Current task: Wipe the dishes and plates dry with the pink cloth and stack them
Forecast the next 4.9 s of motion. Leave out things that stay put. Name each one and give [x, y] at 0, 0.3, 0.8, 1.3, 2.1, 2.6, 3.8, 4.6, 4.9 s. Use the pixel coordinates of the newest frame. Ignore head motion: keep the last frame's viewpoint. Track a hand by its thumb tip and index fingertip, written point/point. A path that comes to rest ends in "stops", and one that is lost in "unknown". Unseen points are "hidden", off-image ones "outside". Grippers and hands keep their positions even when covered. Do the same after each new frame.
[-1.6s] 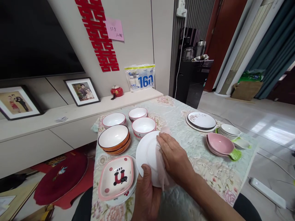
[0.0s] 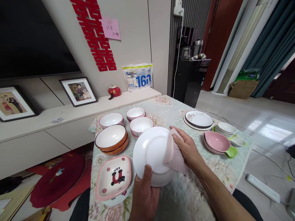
pink cloth: [173, 153] [178, 152] [183, 155] [143, 154] [151, 140] [157, 160] [156, 156] [163, 169] [159, 162]
white floral plate with dark rim: [155, 156] [161, 158] [173, 170] [168, 161] [158, 159] [158, 158] [156, 158] stops
left hand: [148, 161]/[141, 150] [157, 168]/[150, 149] [169, 177]/[168, 162] [164, 172]/[160, 169] [150, 163]/[148, 151] [152, 163]/[156, 155] [146, 160]/[148, 151] [149, 162]/[152, 152] [143, 159]/[150, 150]
right hand: [172, 133]/[169, 128] [177, 129]/[175, 137] [175, 135]/[173, 140] [148, 169]/[137, 162] [153, 158]/[145, 153] [154, 161]/[148, 160] [162, 169]/[155, 174] [162, 151]/[157, 150] [166, 183]/[161, 187]

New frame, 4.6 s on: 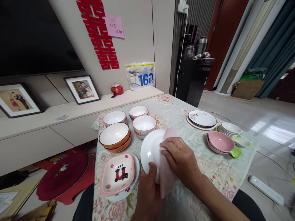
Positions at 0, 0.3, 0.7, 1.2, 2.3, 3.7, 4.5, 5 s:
pink cloth: [166, 167] [164, 160] [184, 157] [170, 159] [179, 161] [172, 173] [155, 159] [167, 163]
white floral plate with dark rim: [159, 157] [159, 155] [163, 158] hidden [171, 163] [164, 172] [168, 164] [171, 160]
left hand: [153, 160]/[156, 151] [147, 157]/[154, 148] [148, 157]/[147, 148] unknown
right hand: [166, 150]/[161, 148] [170, 181]/[166, 185] [178, 142]/[176, 140] [169, 172]/[164, 177] [177, 133]/[171, 130] [163, 150]/[158, 148] [155, 166]/[143, 159] [166, 153]/[157, 140]

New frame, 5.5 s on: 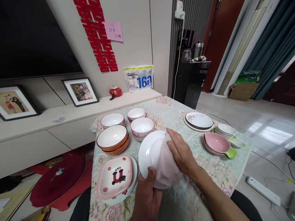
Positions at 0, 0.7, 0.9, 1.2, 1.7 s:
pink cloth: [168, 165] [187, 146] [183, 156] [185, 157] hidden
white floral plate with dark rim: [159, 159] [150, 153] [151, 154] [152, 154] [176, 164]
left hand: [152, 164]/[146, 149] [137, 160]/[130, 149] [141, 159]/[131, 149] [154, 168]/[145, 155] [170, 179]/[189, 172]
right hand: [169, 142]/[165, 130] [188, 131]/[189, 135] [183, 138]/[180, 140] [186, 133]/[180, 135] [192, 137]/[189, 137]

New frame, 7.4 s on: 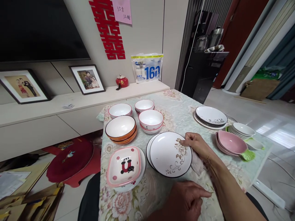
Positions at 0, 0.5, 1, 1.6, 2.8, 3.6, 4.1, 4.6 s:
pink cloth: [197, 163] hidden hidden [200, 163] [164, 157] [163, 160] [182, 141] [177, 154]
white floral plate with dark rim: [171, 154] [182, 144] [174, 149] [172, 150] [179, 154] [184, 158] [184, 161] [195, 172]
left hand: [200, 204]/[213, 197] [196, 184]/[196, 169] [174, 162]/[163, 145] [173, 162]/[162, 147] [179, 173]/[174, 161] [179, 178]/[175, 170] [182, 179]/[178, 155] [186, 191]/[187, 162]
right hand: [180, 142]/[190, 144] [190, 135]/[199, 139] [190, 132]/[194, 139] [190, 152]/[185, 148] [168, 160]/[159, 148] [166, 159]/[157, 158] [183, 135]/[179, 129] [175, 144]/[172, 143]

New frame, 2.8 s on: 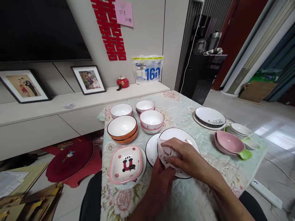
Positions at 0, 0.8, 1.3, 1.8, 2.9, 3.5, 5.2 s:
pink cloth: [165, 153] [164, 157] [182, 139] [179, 152] [191, 147] [188, 146] [170, 179]
white floral plate with dark rim: [179, 152] [184, 157] [184, 159] [195, 170] [185, 167] [178, 159] [167, 151]
left hand: [179, 170]/[175, 159] [179, 175]/[175, 167] [182, 176]/[179, 153] [186, 188]/[187, 160] [182, 174]/[179, 157] [177, 167]/[172, 152] [160, 150]/[167, 151]
right hand: [169, 158]/[160, 146] [167, 157]/[159, 156] [183, 134]/[179, 128] [175, 143]/[172, 142] [184, 140]/[181, 135] [186, 132]/[184, 138] [175, 173]/[165, 177]

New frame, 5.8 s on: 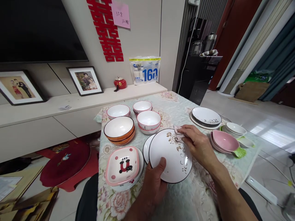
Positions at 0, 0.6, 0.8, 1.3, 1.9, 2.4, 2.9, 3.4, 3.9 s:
pink cloth: [179, 133] [183, 135] [182, 141] [186, 137] [183, 146] [186, 136] [185, 154] [180, 138] [160, 151]
white floral plate with dark rim: [171, 156] [174, 158] [166, 153] [172, 154] [165, 153] [172, 157] [162, 152] [168, 155] [171, 157]
left hand: [166, 155]/[160, 146] [169, 159]/[165, 150] [163, 155]/[152, 145] [165, 156]/[161, 145] [158, 152]/[154, 144] [167, 160]/[161, 146] [161, 154]/[151, 144] [166, 159]/[158, 145] [170, 172]/[165, 153]
right hand: [185, 136]/[177, 131] [184, 136]/[177, 127] [179, 137]/[177, 138] [181, 137]/[179, 131] [178, 142]/[177, 145] [181, 138]/[180, 131] [178, 150]/[179, 153] [179, 137]/[176, 130] [165, 161]/[153, 157]

